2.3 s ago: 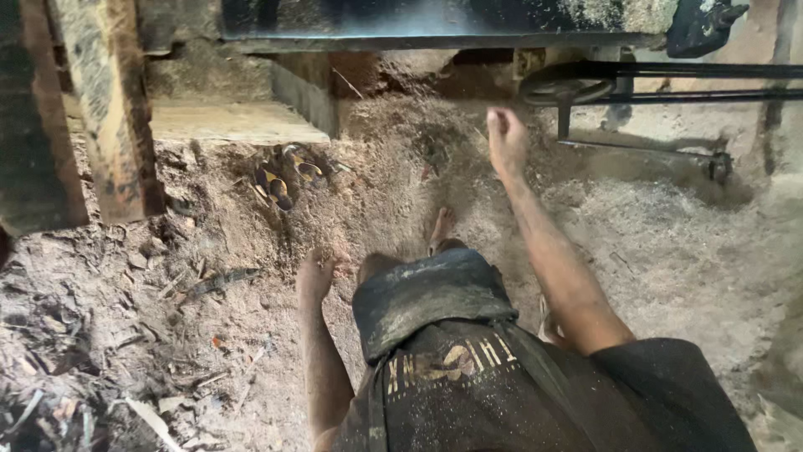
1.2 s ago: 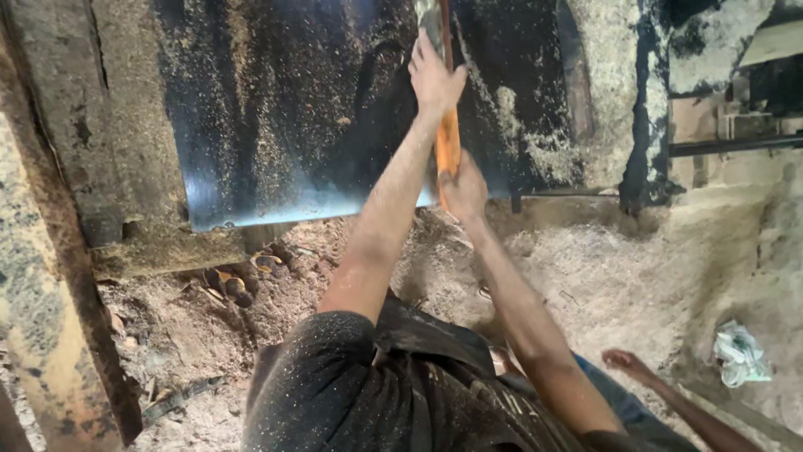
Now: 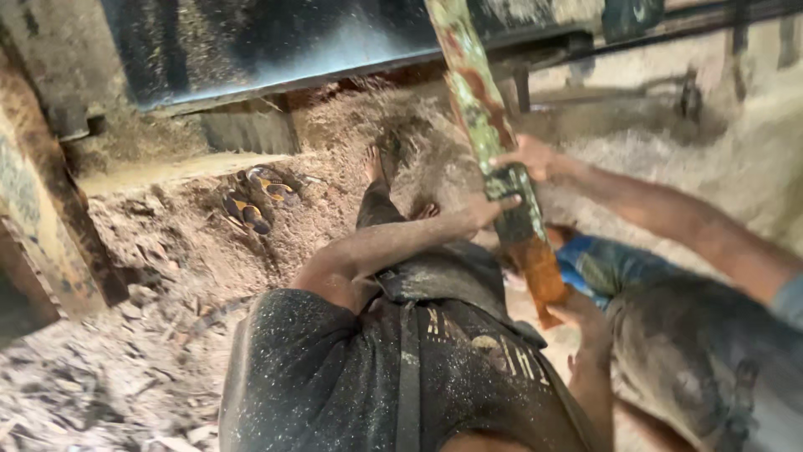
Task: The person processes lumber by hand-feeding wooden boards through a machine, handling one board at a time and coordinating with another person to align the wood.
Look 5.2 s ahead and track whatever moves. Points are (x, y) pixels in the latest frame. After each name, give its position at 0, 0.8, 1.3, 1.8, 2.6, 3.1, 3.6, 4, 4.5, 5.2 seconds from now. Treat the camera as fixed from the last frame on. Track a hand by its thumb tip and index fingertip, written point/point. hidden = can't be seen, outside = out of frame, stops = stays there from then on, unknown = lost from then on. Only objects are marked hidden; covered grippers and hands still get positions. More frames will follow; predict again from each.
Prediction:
dark bark-covered slab: hidden hidden outside outside (484, 89) outside stops
long thin brown board: hidden hidden hidden hidden hidden hidden hidden hidden outside (420, 136)
left hand: (519, 201)/(513, 197) outside/(314, 9) outside outside (469, 119)/(459, 80) outside outside (375, 6)/outside (76, 163)/(64, 119) (433, 197)/(418, 155)
right hand: (528, 218)/(527, 197) outside outside outside (487, 138)/(492, 133) outside outside outside outside (400, 122)/(405, 82)

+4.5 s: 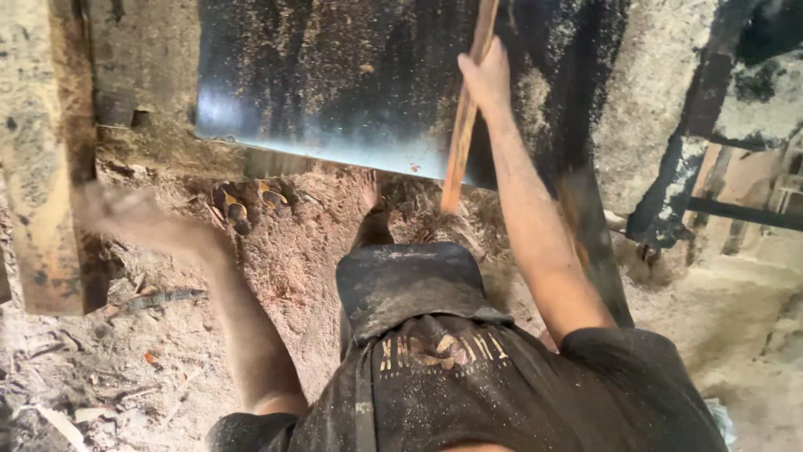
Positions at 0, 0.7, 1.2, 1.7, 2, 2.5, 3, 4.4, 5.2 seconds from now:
long thin brown board: (469, 107) (442, 241) (434, 304) (412, 370) (390, 410) outside outside hidden hidden
left hand: (137, 228)/(140, 177) (440, 309)/(437, 261) (435, 230)/(398, 187) (449, 263)/(422, 217) (426, 323)/(406, 279) outside/(425, 434) (397, 436)/(401, 409) (421, 192)/(429, 170) (432, 139)/(417, 144)
right hand: (463, 58)/(481, 40) (433, 232)/(450, 199) (409, 345)/(425, 317) outside/(398, 428) outside outside outside (506, 217)/(502, 207) (495, 101)/(499, 100)

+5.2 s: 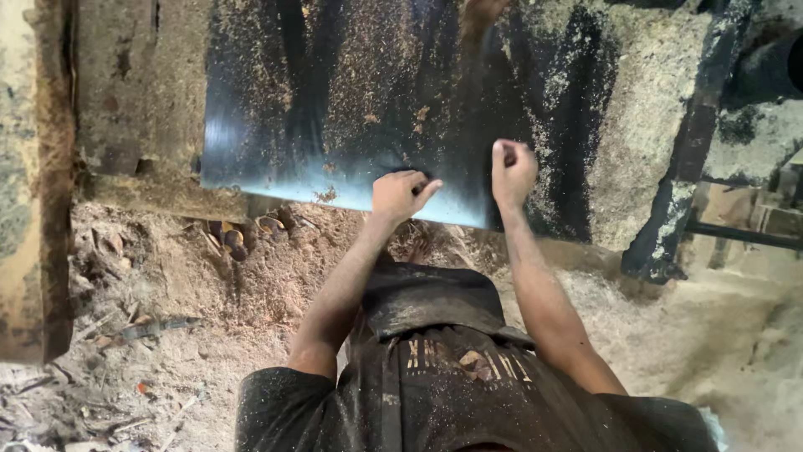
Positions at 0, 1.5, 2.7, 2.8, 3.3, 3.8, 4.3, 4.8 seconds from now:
thick orange slab with green bark: hidden (436, 312) outside outside outside outside outside outside
left hand: (436, 181)/(421, 183) (447, 333)/(413, 280) outside outside outside outside outside outside
right hand: (497, 144)/(500, 142) (400, 371)/(434, 333) outside outside outside outside outside outside

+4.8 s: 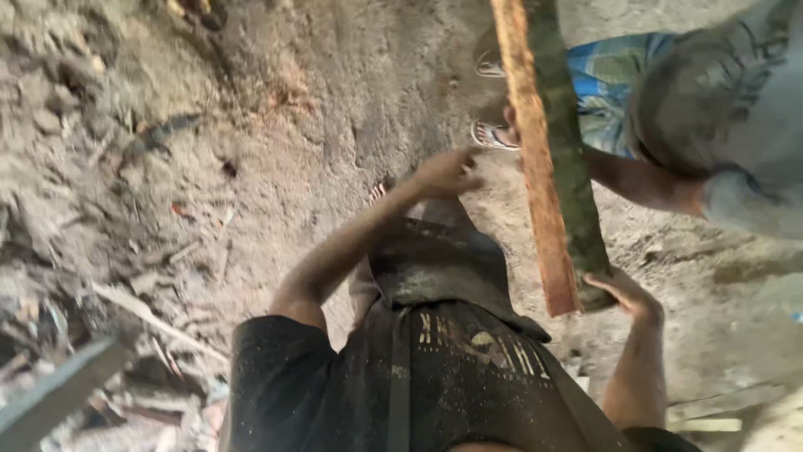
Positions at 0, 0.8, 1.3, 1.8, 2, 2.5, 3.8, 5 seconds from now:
thick orange slab with green bark: (537, 157) outside outside outside hidden hidden hidden hidden
left hand: (482, 183)/(482, 148) (300, 82)/(280, 80) outside outside outside outside outside outside
right hand: (582, 274)/(579, 265) outside outside outside outside outside outside outside

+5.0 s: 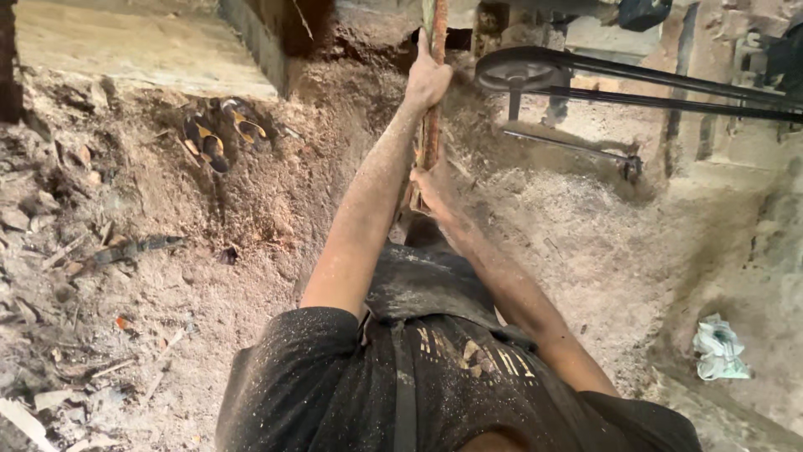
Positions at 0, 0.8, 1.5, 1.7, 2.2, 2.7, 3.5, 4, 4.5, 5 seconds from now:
long green-barked slab with orange edges: (430, 113) (414, 206) (418, 247) (419, 263) (417, 305) (442, 380) (582, 177) (582, 177) (582, 177) hidden
left hand: (443, 69)/(415, 27) (435, 189)/(410, 150) (436, 262)/(405, 224) (430, 286)/(405, 243) (433, 351)/(402, 311) outside/(434, 420) (355, 335)/(349, 315) (365, 250)/(358, 231) (386, 96)/(388, 84) outside
right hand: (413, 172)/(429, 132) (408, 293)/(415, 269) (401, 357)/(406, 336) (399, 384)/(402, 360) outside/(421, 405) outside (505, 413)/(512, 393) (445, 255)/(437, 241) (477, 103)/(465, 93) (495, 20)/(487, 11)

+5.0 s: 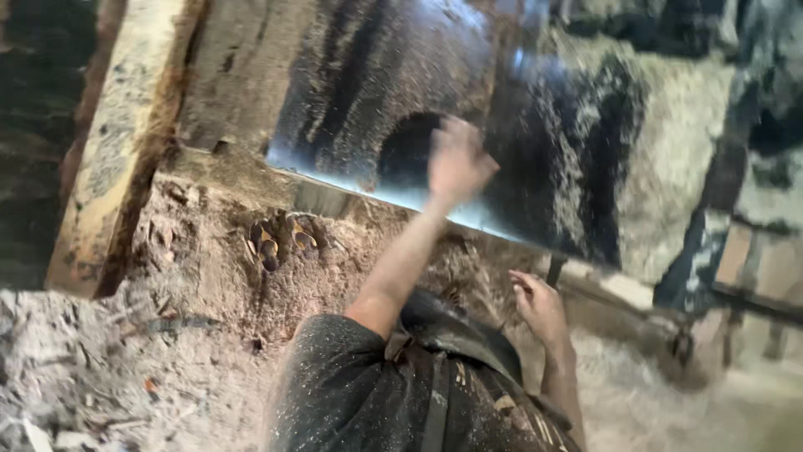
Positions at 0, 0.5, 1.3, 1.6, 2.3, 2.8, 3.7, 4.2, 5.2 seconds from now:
narrow slab with rough grey bark: hidden hidden (500, 145) (490, 181) (447, 300) (431, 374) outside outside outside
left hand: (492, 163)/(467, 122) (449, 167)/(443, 169) (521, 157)/(492, 124) (503, 202)/(486, 177) (461, 319)/(434, 274) (441, 401)/(413, 354) outside outside outside
right hand: (515, 276)/(511, 262) (529, 158)/(538, 153) (480, 174)/(493, 160) (466, 214)/(485, 197) (433, 340)/(451, 320) (409, 411)/(426, 393) outside outside outside

